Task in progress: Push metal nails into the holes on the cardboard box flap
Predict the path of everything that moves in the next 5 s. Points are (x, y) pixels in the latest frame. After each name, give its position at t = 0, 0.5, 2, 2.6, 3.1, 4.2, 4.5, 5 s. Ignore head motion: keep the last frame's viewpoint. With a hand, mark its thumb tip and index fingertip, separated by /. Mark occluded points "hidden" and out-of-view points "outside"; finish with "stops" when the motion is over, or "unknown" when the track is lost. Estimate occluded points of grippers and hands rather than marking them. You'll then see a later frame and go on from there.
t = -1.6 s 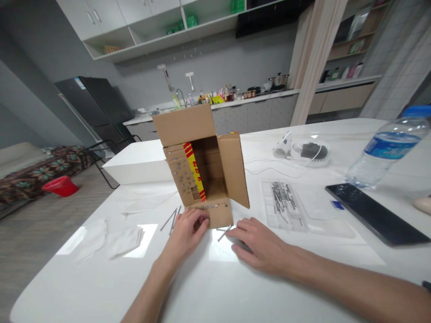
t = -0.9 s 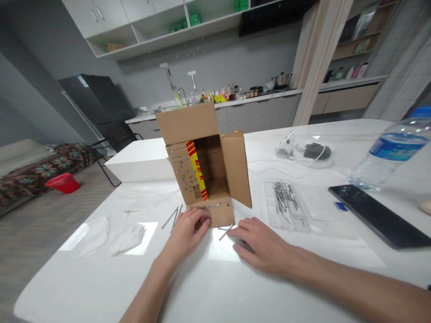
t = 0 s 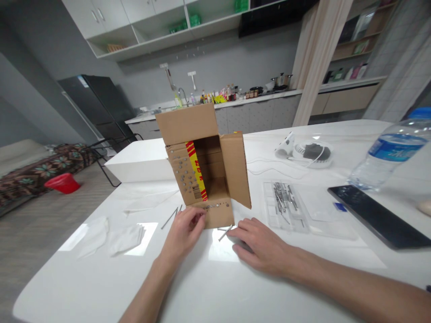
left hand: (203, 216)/(205, 218) (203, 214)/(206, 208) (222, 228)/(225, 219) (221, 229)/(225, 228) (206, 217)/(209, 213) (196, 212)/(197, 206) (193, 211)/(194, 204) (196, 213)/(197, 205)

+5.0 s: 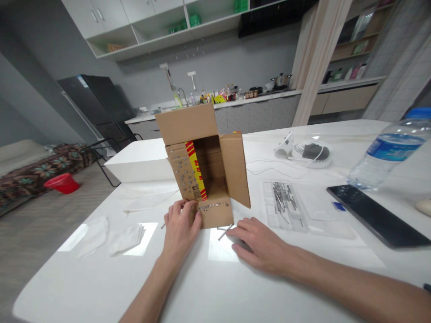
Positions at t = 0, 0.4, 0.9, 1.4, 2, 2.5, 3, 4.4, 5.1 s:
left hand: (196, 213)/(196, 204) (207, 217)/(211, 214) (219, 226)/(224, 221) (217, 225)/(222, 221) (216, 223)/(222, 219) (216, 223)/(222, 219) (216, 223)/(221, 220) stops

